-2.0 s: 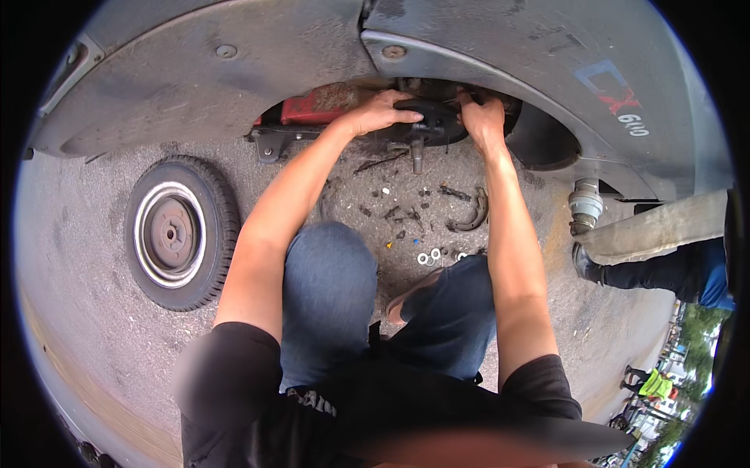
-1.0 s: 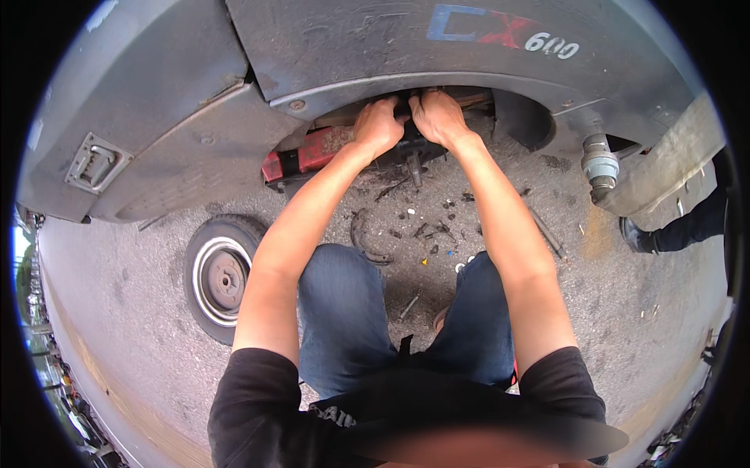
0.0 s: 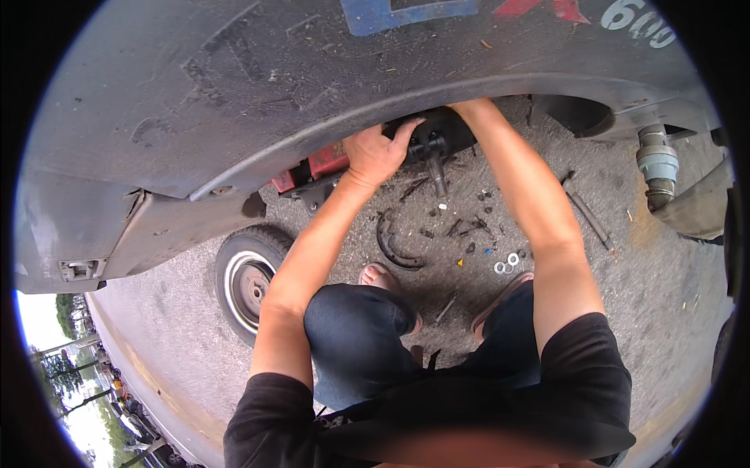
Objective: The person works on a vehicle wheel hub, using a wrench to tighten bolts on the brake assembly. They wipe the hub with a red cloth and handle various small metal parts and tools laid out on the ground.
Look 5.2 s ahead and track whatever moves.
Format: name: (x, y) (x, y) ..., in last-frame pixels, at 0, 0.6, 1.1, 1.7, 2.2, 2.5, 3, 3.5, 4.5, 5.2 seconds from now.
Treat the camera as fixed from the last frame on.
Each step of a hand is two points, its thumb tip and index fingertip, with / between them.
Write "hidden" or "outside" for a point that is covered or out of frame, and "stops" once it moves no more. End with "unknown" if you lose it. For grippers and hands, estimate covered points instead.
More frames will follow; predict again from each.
silver open-end wrench: hidden hidden hidden hidden hidden hidden (472, 243) (448, 310) (460, 321) (460, 321)
left hand: (416, 118)/(399, 100) (424, 114)/(418, 106) (413, 115)/(408, 103) (412, 114)/(402, 102) (401, 106)/(396, 101) (406, 103)/(400, 98) (458, 200)/(454, 189) (449, 294)/(438, 296) (409, 155)/(397, 132) (407, 156)/(415, 138)
right hand: (387, 69)/(385, 51) (386, 73)/(384, 55) (372, 78)/(371, 61) (358, 83)/(358, 67) (387, 68)/(393, 49) (481, 110)/(484, 99) (497, 273)/(506, 257) (504, 270)/(501, 262) (445, 157)/(446, 126) (447, 153)/(444, 126)

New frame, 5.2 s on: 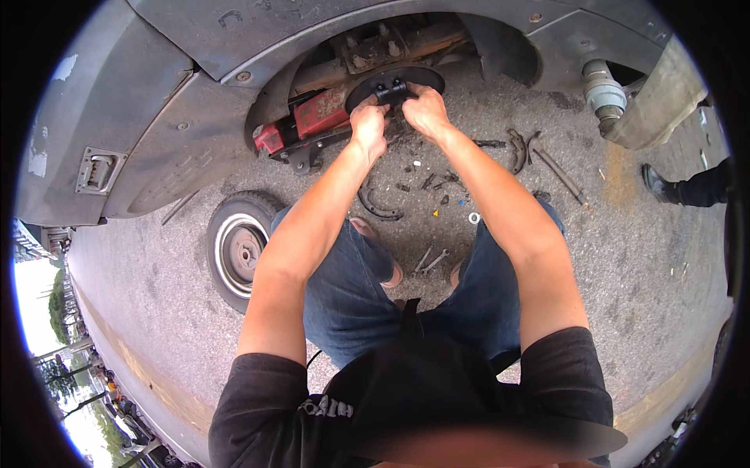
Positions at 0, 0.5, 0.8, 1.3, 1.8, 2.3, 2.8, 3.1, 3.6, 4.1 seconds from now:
left hand: (380, 110)/(387, 96) (385, 109)/(381, 93) (384, 110)/(380, 93) (381, 111)/(377, 96) (380, 109)/(376, 96) (381, 111)/(375, 96) (382, 109)/(376, 96) (380, 108)/(379, 96) (379, 109)/(377, 94) (370, 107)/(370, 94)

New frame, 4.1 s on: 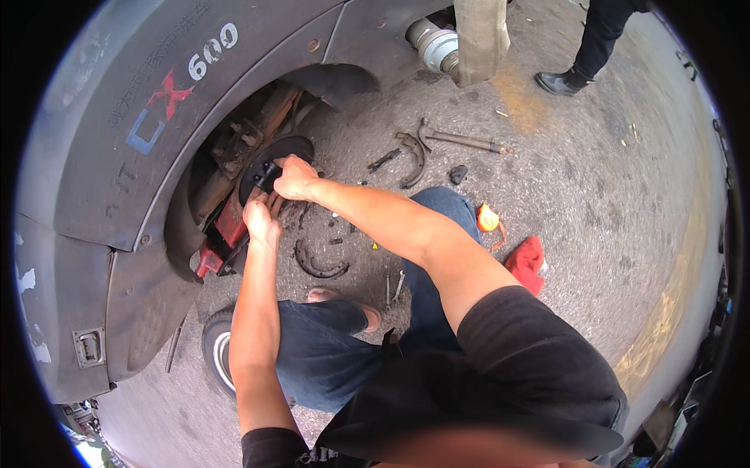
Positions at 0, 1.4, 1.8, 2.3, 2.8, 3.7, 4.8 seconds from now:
left hand: (264, 195)/(260, 183) (250, 190)/(249, 187) (245, 185)/(248, 181) (255, 177)/(253, 178) (253, 170)/(250, 178) (257, 169)/(255, 176) (264, 168)/(265, 176)
right hand: (282, 181)/(277, 162) (300, 189)/(300, 180) (343, 163)/(341, 151) (349, 158)/(347, 140) (347, 158)/(347, 141) unknown

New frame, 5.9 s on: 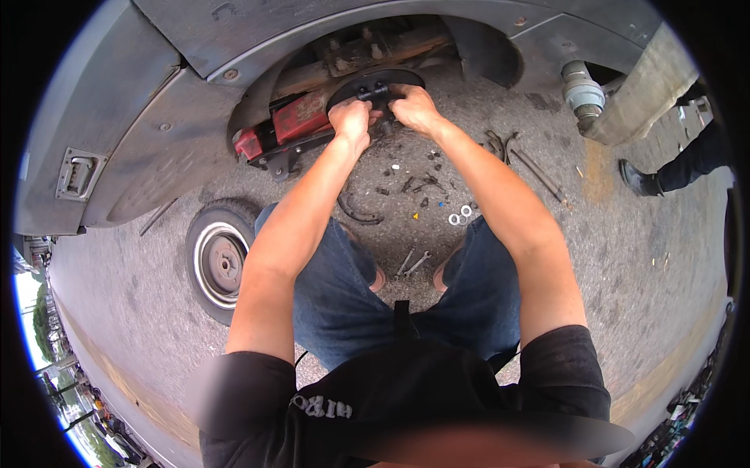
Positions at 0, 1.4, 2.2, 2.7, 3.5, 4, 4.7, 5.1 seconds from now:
left hand: (367, 104)/(369, 104) (363, 105)/(365, 104) (362, 105)/(365, 104) (361, 108)/(364, 105) (361, 107)/(362, 101) (359, 107)/(358, 103) (353, 115)/(347, 117) (355, 113)/(347, 118)
right hand: (390, 104)/(390, 88) (393, 104)/(388, 88) (391, 102)/(388, 88) (391, 102)/(389, 88) (390, 102)/(389, 88) (401, 104)/(393, 91) (395, 106)/(393, 101) (387, 106)/(396, 104)

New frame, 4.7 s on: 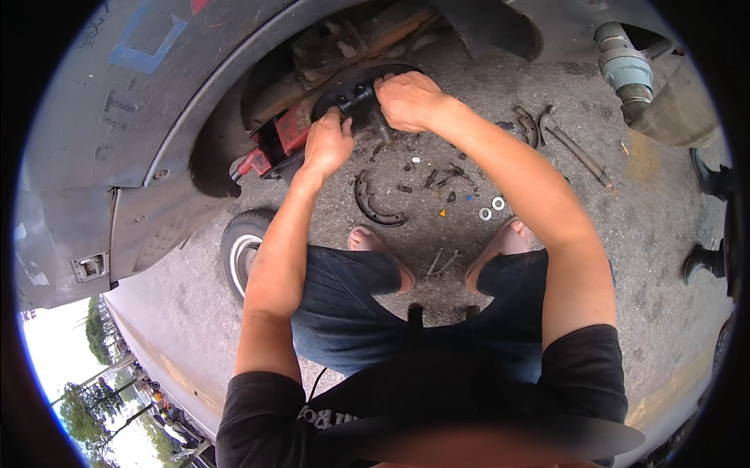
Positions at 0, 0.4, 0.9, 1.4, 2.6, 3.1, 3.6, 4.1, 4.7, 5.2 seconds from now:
left hand: (348, 120)/(343, 123) (349, 118)/(342, 124) (349, 120)/(346, 127) (350, 118)/(346, 129) (335, 111)/(343, 112) (339, 120)/(339, 112) (341, 124)/(344, 111) (343, 129)/(344, 112) (343, 125)/(344, 110) (329, 137)/(333, 133)
right hand: (391, 105)/(390, 97) (382, 106)/(394, 100) (377, 109)/(389, 103) (384, 107)/(390, 98) (390, 87)/(391, 87) (382, 100)/(380, 89) (383, 100)/(376, 91) (382, 100)/(376, 92) (381, 98)/(377, 89) (389, 87)/(395, 80)

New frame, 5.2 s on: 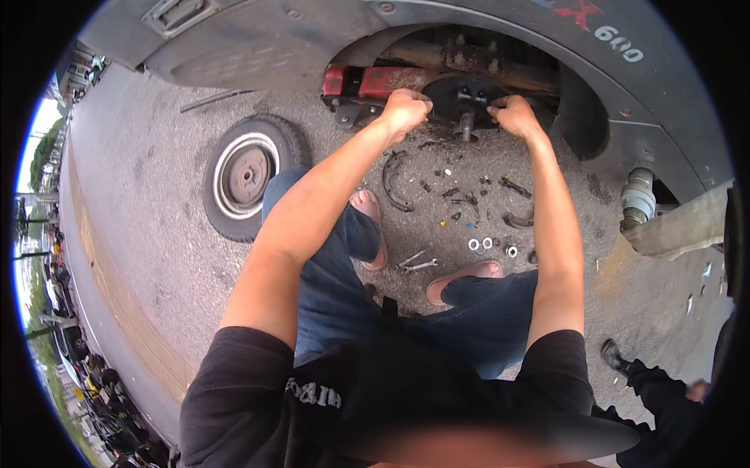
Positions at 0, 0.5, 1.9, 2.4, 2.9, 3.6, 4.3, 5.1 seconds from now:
left hand: (429, 105)/(430, 105) (403, 115)/(395, 108) (427, 108)/(418, 106) (426, 117)/(417, 113) (395, 126)/(390, 119) (392, 129)/(387, 115) (409, 119)/(403, 111) (373, 122)/(368, 112)
right hand: (487, 109)/(491, 108) (539, 179)/(542, 178) (555, 251)/(558, 249) (543, 239)/(548, 237) (522, 282)/(519, 287) (485, 260)/(492, 264) (528, 186)/(533, 182) (392, 213)/(391, 207)

